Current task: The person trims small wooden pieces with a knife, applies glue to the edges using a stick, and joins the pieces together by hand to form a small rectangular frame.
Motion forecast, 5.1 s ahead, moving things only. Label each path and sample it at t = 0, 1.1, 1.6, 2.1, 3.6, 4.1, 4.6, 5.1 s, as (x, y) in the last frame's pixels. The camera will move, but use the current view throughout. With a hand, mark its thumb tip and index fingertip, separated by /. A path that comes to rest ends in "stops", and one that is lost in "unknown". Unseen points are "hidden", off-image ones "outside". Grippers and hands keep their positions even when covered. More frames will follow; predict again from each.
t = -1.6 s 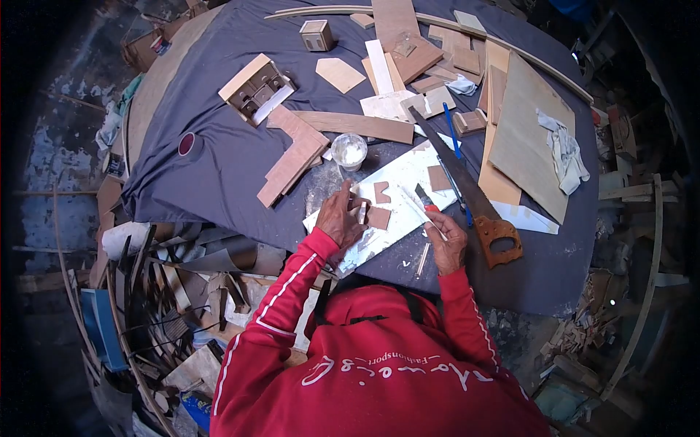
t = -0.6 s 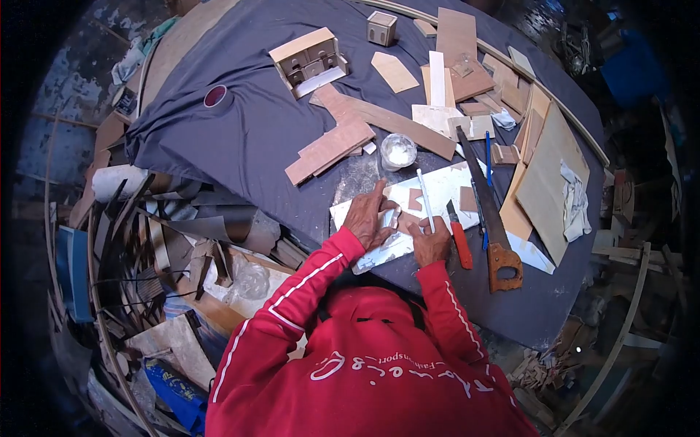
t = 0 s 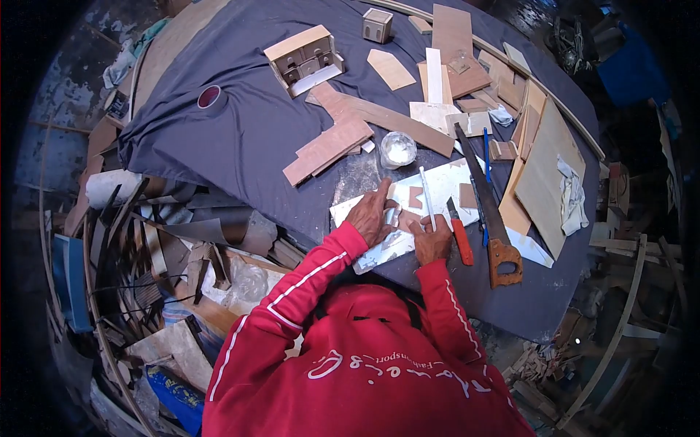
thin wooden glue stick: (428, 198) (443, 202) (464, 211) (479, 207) (464, 205) (453, 207) (450, 219) (452, 217)
small notched wooden piece: (415, 198) (415, 198) (427, 195) (443, 191) (415, 172) (421, 179) (424, 197) (422, 200)
left hand: (392, 229)/(386, 179) (391, 202)/(395, 170) (423, 193)/(427, 185) (452, 199)/(457, 181) (421, 186)/(413, 161) (420, 194)/(420, 170) (423, 217)/(425, 187) (422, 217)/(424, 189)
right hand: (410, 223)/(423, 224) (427, 219)/(431, 226) (453, 227)/(452, 227) (476, 231)/(461, 229) (468, 235)/(460, 224) (466, 237)/(457, 226) (464, 239)/(459, 226) (469, 241)/(468, 227)

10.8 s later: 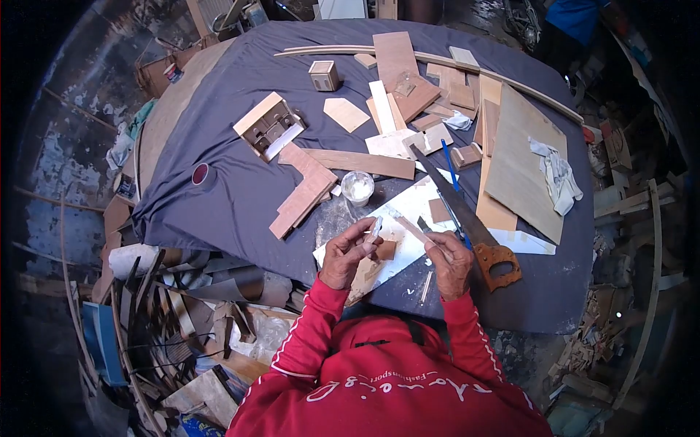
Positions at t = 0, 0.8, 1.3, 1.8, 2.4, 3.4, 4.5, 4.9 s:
thin wooden glue stick: (415, 231) (421, 238) (403, 240) (398, 230) (373, 181) (377, 178) (375, 208) (365, 219)
small notched wooden piece: (375, 228) (369, 225) (369, 227) (364, 224) (347, 225) (332, 229) (340, 216) (337, 216)
left hand: (369, 246)/(373, 221) (365, 241)/(367, 218) (365, 241)/(367, 220) (360, 239)/(362, 216) (349, 239)/(343, 217) (333, 242)/(328, 226) (340, 232)/(337, 209) (340, 230)/(333, 209)
right hand: (429, 245)/(426, 237) (432, 258)/(427, 255) (422, 250)/(418, 246) (419, 242)/(415, 235) (394, 187)/(394, 183) (394, 173)/(396, 169) (405, 211)/(400, 205) (402, 225)/(396, 220)

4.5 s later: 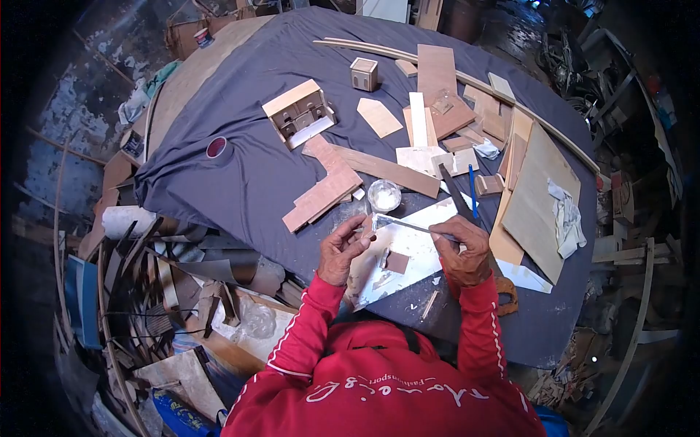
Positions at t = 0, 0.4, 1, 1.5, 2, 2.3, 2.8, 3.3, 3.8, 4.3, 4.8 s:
thin wooden glue stick: (411, 226) (403, 237) (403, 231) (409, 234) (413, 235) (399, 248) (408, 231) (404, 199) (389, 190) (400, 197) (400, 197)
small notched wooden piece: (369, 225) (364, 223) (368, 223) (373, 228) (375, 227) (373, 224) (373, 225) (367, 242) (362, 259) (394, 259) (386, 260)
small notched wooden piece: (385, 259) (385, 259) (385, 259) (385, 259) (385, 259) (385, 259) (385, 259) (385, 259) (385, 259) (405, 262) (410, 264)
left hand: (367, 242)/(365, 217) (366, 238)/(360, 215) (371, 238)/(364, 214) (367, 236)/(374, 219) (367, 239)/(377, 222) (364, 237)/(373, 221) (363, 238)/(374, 221) (367, 248)/(364, 227) (377, 261)/(360, 222) (404, 273)/(396, 223) (389, 276)/(385, 225)
right hand: (439, 235)/(436, 229) (437, 249)/(433, 243) (436, 249)/(429, 243) (438, 256)/(435, 248) (437, 260)/(436, 249) (429, 273)/(428, 267) (431, 257)/(428, 248) (420, 206)/(420, 202) (393, 194)/(394, 181) (415, 279)/(410, 248) (413, 277)/(422, 242)

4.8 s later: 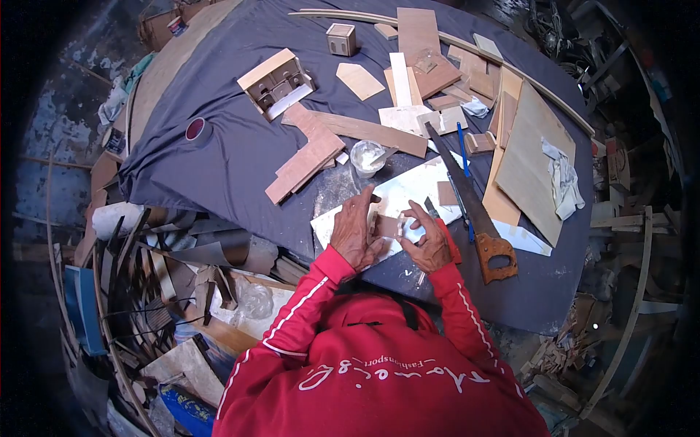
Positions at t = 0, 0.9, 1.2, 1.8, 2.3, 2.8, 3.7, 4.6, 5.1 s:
small notched wooden piece: (373, 223) (374, 222) (375, 222) (378, 218) (363, 209) (363, 209) (368, 209) (357, 198) (355, 196)
small notched wooden piece: (400, 227) (397, 227) (397, 227) (398, 226) (386, 222) (377, 225) (378, 226) (373, 208) (371, 206)
small brown plywood square: (387, 226) (386, 225) (387, 225) (388, 223) (375, 217) (369, 218) (372, 218) (365, 205) (363, 202)
left hand: (378, 240)/(369, 186) (375, 243)/(364, 190) (372, 244)/(369, 192) (358, 243)/(336, 209) (370, 221)/(384, 220) (363, 220)/(378, 223) (368, 222)/(381, 221) (359, 209)/(374, 207) (357, 208)/(371, 208)
right hand: (405, 241)/(411, 202) (398, 242)/(415, 199) (397, 242)/(415, 198) (398, 240)/(421, 200) (387, 235)/(405, 196) (389, 230)/(389, 200) (390, 225)/(387, 211) (394, 233)/(389, 207) (379, 245)/(375, 220)

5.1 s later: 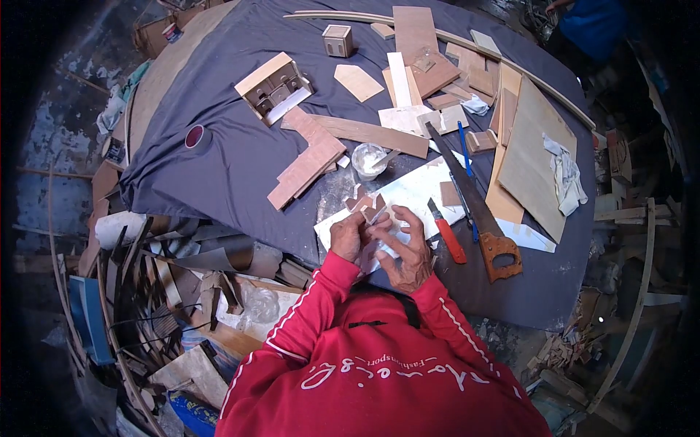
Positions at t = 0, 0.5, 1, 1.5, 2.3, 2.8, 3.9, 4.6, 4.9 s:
small notched wooden piece: (358, 201) (357, 202) (366, 202) (387, 239) (396, 248) (398, 249) (386, 250) stops
small notched wooden piece: (374, 210) (373, 211) (379, 216) (388, 222) (386, 234) (389, 234) (387, 221) stops
small brown plywood square: (365, 206) (365, 207) (366, 215) (378, 232) (385, 251) (388, 251) (390, 236) stops
left hand: (360, 212)/(374, 212) (360, 214)/(375, 212) (369, 220)/(374, 228) (382, 228)/(388, 224) (383, 233)/(392, 234) (384, 234)/(395, 233) (381, 228)/(391, 222) (381, 231)/(391, 228) (382, 228)/(388, 220)
right hand: (383, 250)/(378, 225) (401, 231)/(395, 210) (429, 224)/(427, 204) (410, 232)/(412, 203) (412, 234)/(394, 226) (419, 232)/(395, 227) (424, 204)/(415, 202) (402, 225)/(398, 221) (405, 226)/(399, 220)

